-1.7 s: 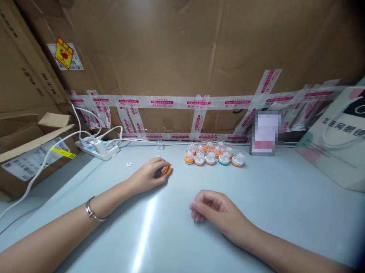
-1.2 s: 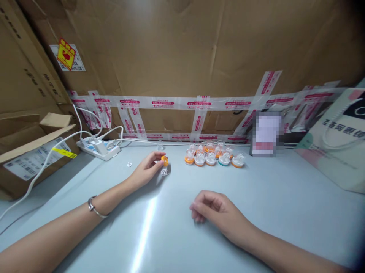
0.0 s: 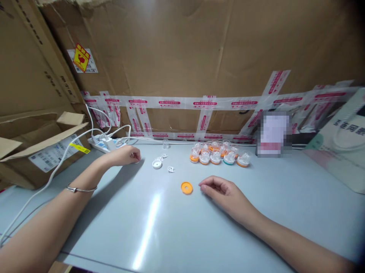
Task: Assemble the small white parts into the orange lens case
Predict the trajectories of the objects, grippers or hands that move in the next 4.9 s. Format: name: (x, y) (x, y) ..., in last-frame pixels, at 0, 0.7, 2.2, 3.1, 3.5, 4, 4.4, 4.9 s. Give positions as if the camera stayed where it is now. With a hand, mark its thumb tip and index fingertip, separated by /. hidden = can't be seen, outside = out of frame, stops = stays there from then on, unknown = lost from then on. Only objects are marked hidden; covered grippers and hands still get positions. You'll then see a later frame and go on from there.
orange round case base: (186, 187) hidden (199, 194) (196, 198) stops
white round cap: (157, 163) (157, 163) (157, 163) (156, 162) (146, 172) stops
small white disc gear: hidden hidden hidden hidden hidden hidden (156, 161) (165, 170)
left hand: (137, 159)/(137, 161) (199, 195)/(207, 192) (200, 202)/(201, 192) (163, 163)/(159, 157) (154, 163)/(153, 161) (157, 156)/(156, 156) (156, 157)/(154, 157) (156, 162)/(157, 163)
right hand: (200, 186)/(200, 188) (213, 169)/(211, 172) (204, 199)/(200, 192) (197, 207)/(194, 195) (198, 204)/(195, 196) (198, 204)/(195, 197) (198, 203)/(194, 196) (198, 206)/(192, 195)

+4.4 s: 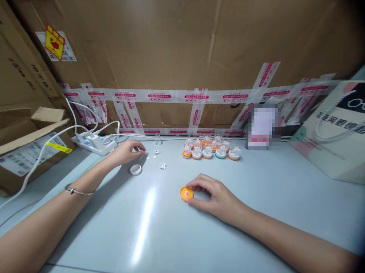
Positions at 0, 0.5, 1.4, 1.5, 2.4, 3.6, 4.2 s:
small white disc gear: (148, 158) (157, 167) (182, 192) (183, 190) (185, 193) stops
left hand: (147, 153)/(145, 153) (147, 159)/(148, 160) (179, 191)/(182, 193) (178, 188)/(181, 191) (179, 194)/(180, 198) (157, 157)/(157, 158) (157, 155)/(156, 156)
right hand: (190, 199)/(187, 192) (190, 202)/(184, 191) (190, 208)/(186, 186) (192, 202)/(184, 189) (190, 200)/(182, 190) (188, 204)/(183, 186) (188, 204)/(184, 186)

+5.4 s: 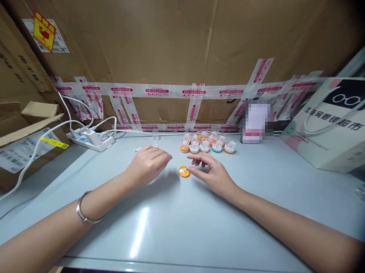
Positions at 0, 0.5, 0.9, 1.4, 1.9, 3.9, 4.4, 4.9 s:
left hand: (167, 159)/(170, 160) (185, 171)/(186, 170) (179, 182)/(189, 174) (179, 200)/(191, 178) (180, 203)/(191, 178) unknown
right hand: (188, 168)/(186, 158) (192, 172)/(186, 172) (195, 168)/(191, 169) (191, 172)/(187, 172) (192, 176)/(186, 175) unknown

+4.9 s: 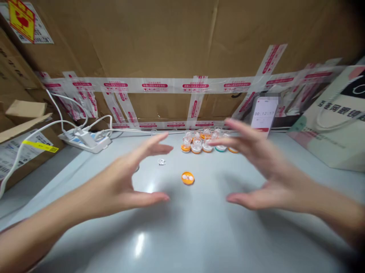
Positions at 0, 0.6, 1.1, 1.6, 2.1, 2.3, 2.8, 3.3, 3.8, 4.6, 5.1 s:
white round cap: (132, 166) (132, 166) (132, 166) (132, 166) (132, 166) (132, 166) (131, 165) (173, 166) (174, 189) (175, 196) (175, 196)
white patterned plastic piece: (162, 162) (162, 162) (162, 162) (164, 162) (163, 172) stops
left hand: (159, 193)/(161, 143) (167, 199)/(169, 160) (161, 181)/(164, 161) (157, 168)/(167, 160) (159, 175)/(166, 174) (142, 158)/(146, 158) (134, 168)/(139, 163) (175, 175)/(179, 165) (172, 199)/(184, 188) (105, 157)/(105, 156) (114, 156)/(112, 158)
right hand: (224, 198)/(224, 129) (210, 199)/(200, 159) (212, 193)/(202, 159) (210, 176)/(204, 174) (210, 175)/(203, 175) (209, 176)/(203, 175) (209, 176)/(203, 175) (200, 188)/(197, 175) (189, 177)/(188, 179) (192, 179)/(190, 180) (192, 185)/(190, 174)

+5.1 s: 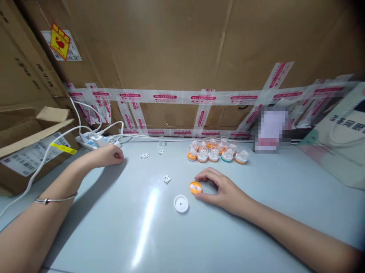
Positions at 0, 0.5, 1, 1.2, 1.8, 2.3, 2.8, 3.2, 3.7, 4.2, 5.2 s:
white round cap: (181, 203) (181, 203) (181, 203) (181, 203) (181, 203) (181, 203) (181, 203) (181, 203) (181, 203) (181, 203) (187, 181)
left hand: (124, 161)/(122, 162) (189, 185)/(192, 188) (194, 189)/(195, 192) (194, 190)/(196, 193) (189, 193)/(194, 190) (181, 197)/(195, 189) (184, 199)/(197, 190) (184, 199)/(197, 191) (186, 200)/(196, 193) (179, 220)/(187, 199) (185, 181)/(191, 173)
right hand: (198, 195)/(196, 183) (195, 197)/(192, 187) (194, 197)/(191, 186) (195, 197)/(191, 187) (196, 198)/(192, 185) (201, 194)/(194, 190) (200, 194)/(194, 191) (200, 194)/(193, 192) (199, 195)/(194, 194) (197, 200)/(194, 183) (194, 197)/(193, 184)

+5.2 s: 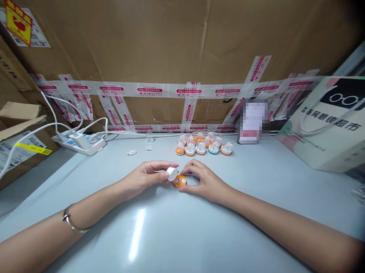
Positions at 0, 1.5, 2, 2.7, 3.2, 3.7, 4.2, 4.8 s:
white round cap: (172, 174) (180, 178) (178, 171) (177, 176) (179, 175) (178, 177) (178, 175) (181, 185)
left hand: (170, 174)/(177, 166) (180, 185)/(185, 182) (178, 178)/(181, 168) (180, 184)/(179, 171) (178, 182)/(184, 167) (179, 183)/(180, 174) (178, 182)/(184, 170) (178, 193)/(189, 176)
right hand: (180, 189)/(180, 177) (182, 186)/(179, 177) (184, 172)/(176, 173) (185, 172)/(177, 175) (185, 170)/(178, 173) (185, 171)/(177, 176) (184, 170)/(177, 177) (182, 186)/(187, 186)

